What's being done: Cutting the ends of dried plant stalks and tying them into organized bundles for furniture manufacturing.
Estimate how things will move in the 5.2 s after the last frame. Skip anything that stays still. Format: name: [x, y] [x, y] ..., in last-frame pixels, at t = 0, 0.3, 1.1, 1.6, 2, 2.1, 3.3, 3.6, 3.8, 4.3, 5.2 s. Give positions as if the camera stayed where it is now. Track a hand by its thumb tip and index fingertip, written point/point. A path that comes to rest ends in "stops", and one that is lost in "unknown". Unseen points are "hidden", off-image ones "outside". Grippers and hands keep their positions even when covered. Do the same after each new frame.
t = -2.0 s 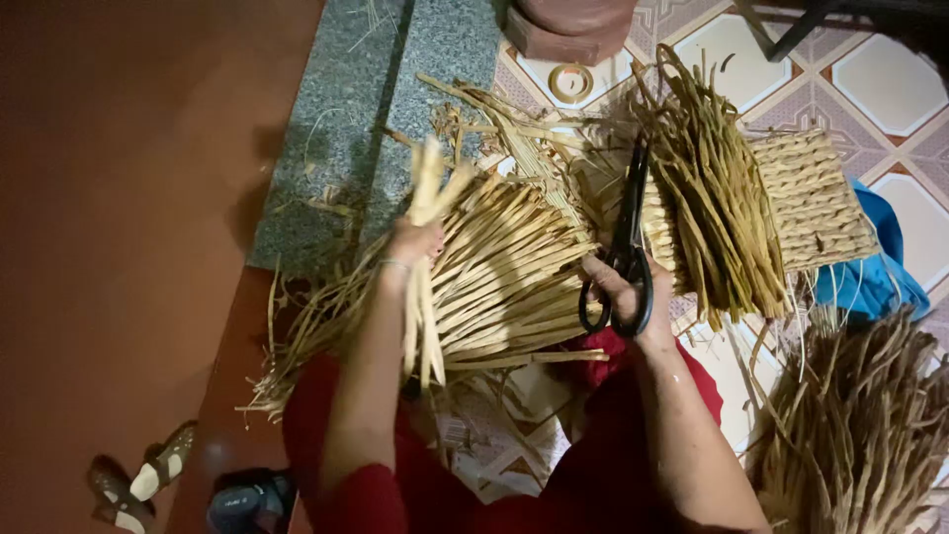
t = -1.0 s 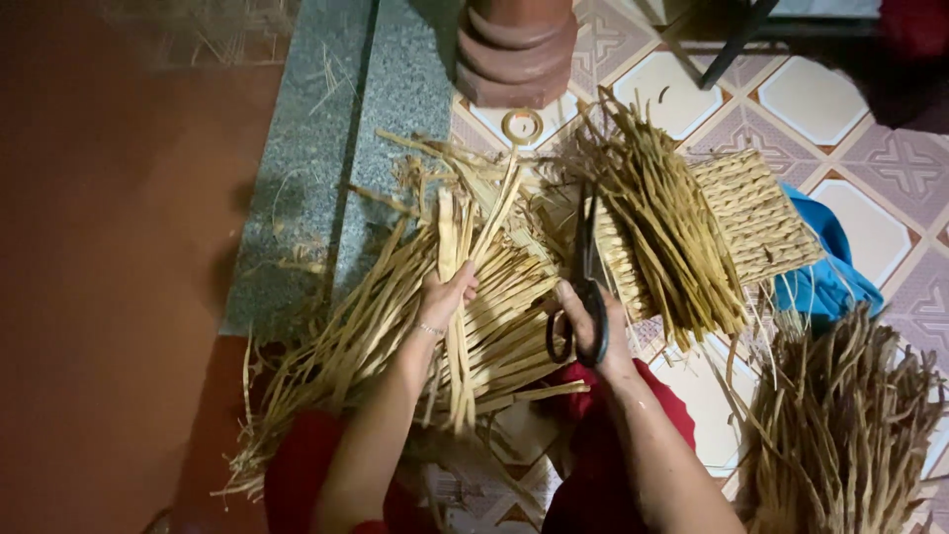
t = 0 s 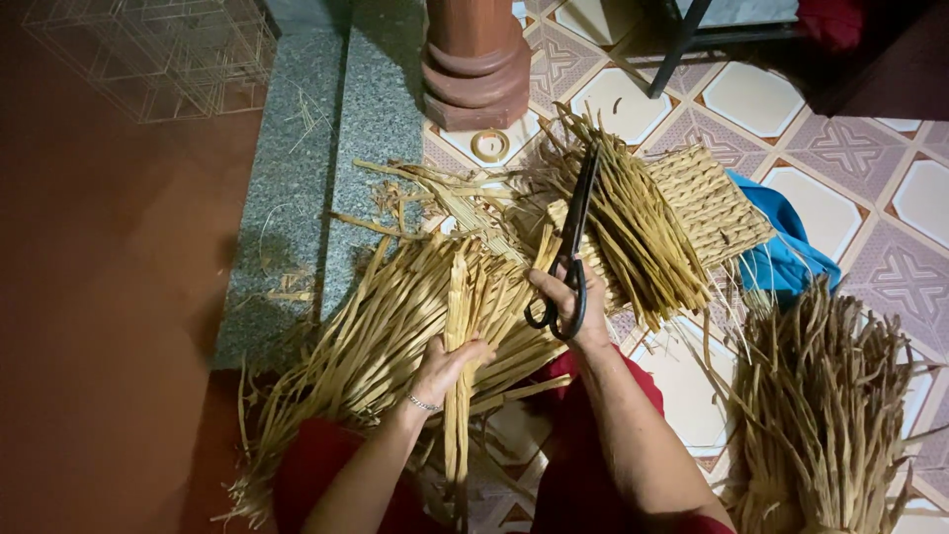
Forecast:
large black scissors: [569, 249] [538, 263] [558, 263] [554, 267] [542, 267] [536, 269] [562, 249] [567, 246] [589, 245] [552, 266] [599, 286]
bunch of pale dried stalks: [460, 349] [469, 331] [392, 317] [409, 322] [406, 308] [412, 304] [451, 369] [458, 373] [448, 371] [456, 354] [435, 365]
left hand: [476, 334]/[483, 338] [490, 314]/[486, 320] [400, 282]/[396, 288] [410, 309]/[404, 312] [411, 284]/[406, 288] [421, 283]/[418, 285] [467, 366]/[467, 353] [478, 375]/[477, 359] [467, 364]/[468, 339] [473, 347]/[469, 338] [457, 349]/[448, 329]
right hand: [533, 276]/[557, 282] [509, 295]/[519, 287] [530, 283]/[536, 275] [530, 291]/[535, 289] [517, 293]/[523, 294] [512, 290]/[520, 289] [525, 273]/[539, 242] [530, 272]/[544, 248] [548, 265]/[563, 241] [498, 292]/[531, 267] [572, 291]/[588, 279]

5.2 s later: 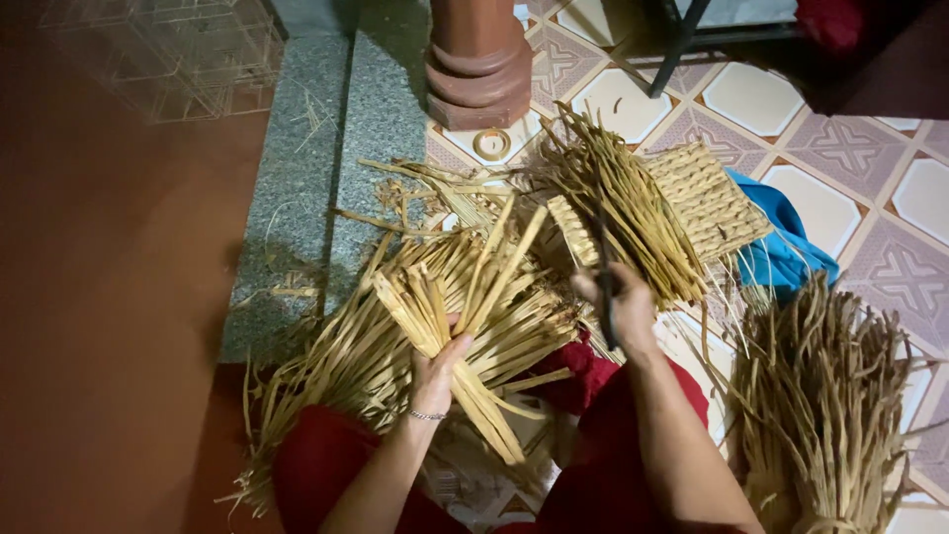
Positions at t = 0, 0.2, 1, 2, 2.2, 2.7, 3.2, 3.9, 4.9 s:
large black scissors: [603, 274] [584, 260] [542, 267] [530, 277] [508, 295] [505, 294] [507, 296] [561, 271] [560, 279]
bunch of pale dried stalks: [445, 353] [469, 362] [490, 334] [450, 323] [442, 317] [439, 317] [437, 316] [407, 320] [428, 321]
left hand: [466, 337]/[456, 318] [490, 356]/[483, 335] [512, 331]/[505, 313] [472, 309]/[462, 290] [462, 300]/[451, 279] [462, 302]/[452, 280] [457, 304]/[444, 284] [424, 286]/[411, 279] [431, 298]/[426, 302]
right hand: [578, 280]/[592, 269] [550, 286]/[558, 268] [510, 296]/[520, 281] [523, 291]/[516, 285] [508, 315]/[503, 294] [504, 314]/[508, 290] [503, 315]/[505, 307] [568, 273]/[543, 286] [568, 271]/[542, 296]

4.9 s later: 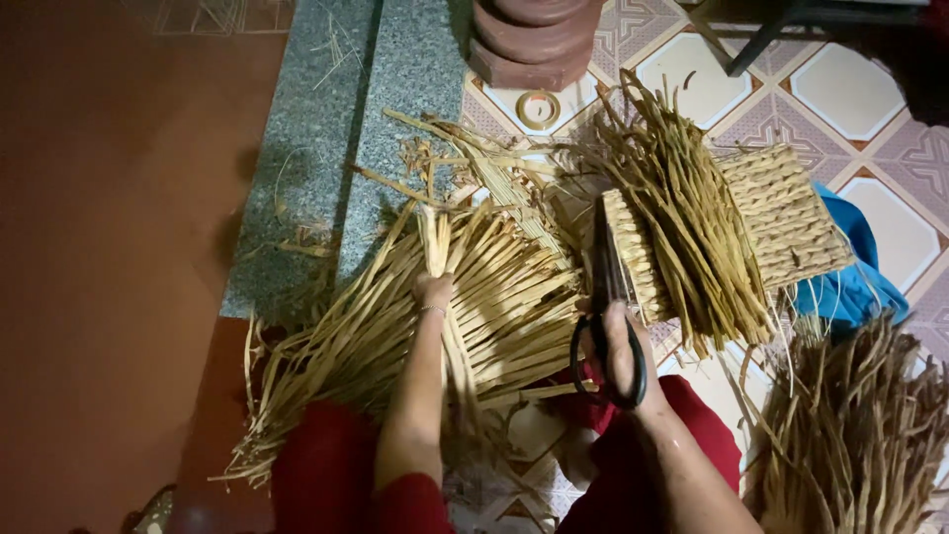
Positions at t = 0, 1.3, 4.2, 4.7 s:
large black scissors: [608, 304] [577, 304] [557, 271] [559, 283]
bunch of pale dried stalks: [443, 304] [471, 347] hidden hidden
left hand: [449, 280]/[443, 283] [499, 322]/[478, 282] unknown
right hand: [621, 300]/[583, 317] [566, 319]/[581, 291] [541, 292]/[577, 260] [541, 301]/[573, 293]

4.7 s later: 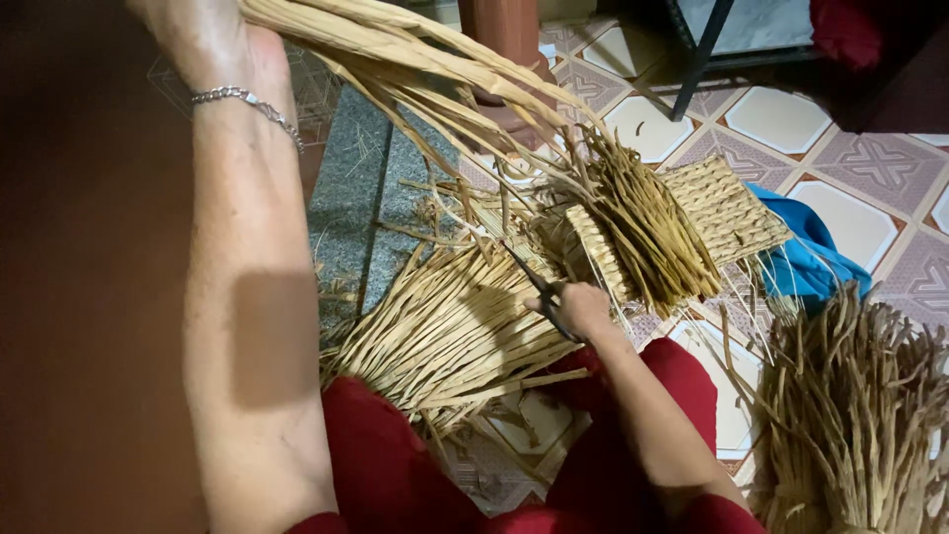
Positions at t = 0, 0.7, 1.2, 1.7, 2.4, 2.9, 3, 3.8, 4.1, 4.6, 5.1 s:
large black scissors: [543, 289] [560, 256] [560, 281] [587, 289] [595, 289] [572, 308] [566, 301] [568, 292] [583, 287] [578, 315] [528, 302]
bunch of pale dried stalks: hidden [342, 58] [325, 71] [239, 121] [265, 225] [248, 231] [246, 231] [265, 252] [268, 244] [248, 147] [297, 115]
right hand: [528, 304]/[558, 300] [550, 278]/[576, 240] [545, 294]/[571, 273] [607, 288]/[569, 314] [602, 280]/[580, 298] [592, 312]/[555, 301] [587, 300]/[547, 298] [581, 300]/[564, 293] [583, 292]/[579, 309] [562, 322]/[572, 281] [524, 332]/[541, 282]

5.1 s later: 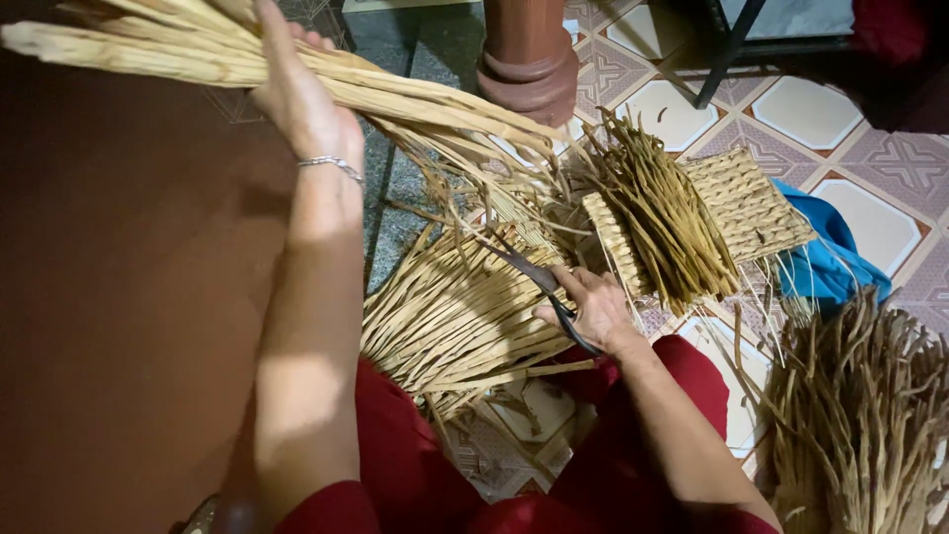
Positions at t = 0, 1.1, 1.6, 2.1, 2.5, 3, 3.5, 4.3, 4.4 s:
large black scissors: [544, 283] [550, 290] [533, 298] [542, 358] [547, 385] [560, 410] [572, 401] [579, 418] [587, 414]
bunch of pale dried stalks: [326, 79] hidden hidden hidden [616, 111] [678, 180] [671, 197] [667, 213] [667, 213]
right hand: [539, 313]/[558, 264] [534, 311]/[569, 284] [517, 307]/[549, 296] [557, 360]/[557, 354] [573, 404]/[570, 394] [576, 437]/[585, 428] [569, 428]/[591, 415] [586, 414]/[594, 402] [587, 415]/[598, 398]

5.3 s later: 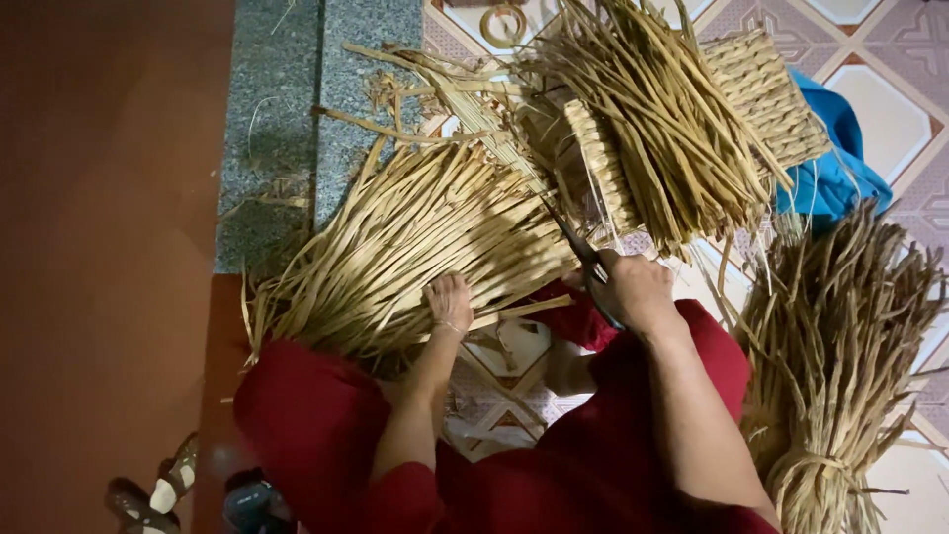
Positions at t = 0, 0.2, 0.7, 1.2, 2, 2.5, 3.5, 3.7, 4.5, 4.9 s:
large black scissors: [587, 260] [588, 251] [560, 219] [531, 205] [522, 224] [559, 210] [547, 216] [558, 209] [529, 223] [530, 220]
bunch of pale dried stalks: hidden [452, 260] [422, 219] [417, 243] [446, 251] [446, 250] [466, 262] [456, 256] [440, 250] [446, 248]
left hand: [464, 301]/[454, 273] [463, 289]/[449, 268] [436, 239]/[414, 222] [440, 267]/[436, 250] [472, 279]/[472, 268] [466, 277]/[473, 268] [479, 295]/[487, 287] [463, 276]/[480, 279] [435, 256]/[446, 244] [471, 278]/[436, 260]
right hand: [572, 279]/[598, 265] [568, 262]/[591, 243] [554, 204]/[545, 225] [548, 218]/[517, 193] [519, 240]/[528, 206] [555, 226]/[542, 206] [543, 239]/[543, 204] [550, 228]/[547, 227] [535, 237]/[517, 224] [531, 240]/[529, 214]

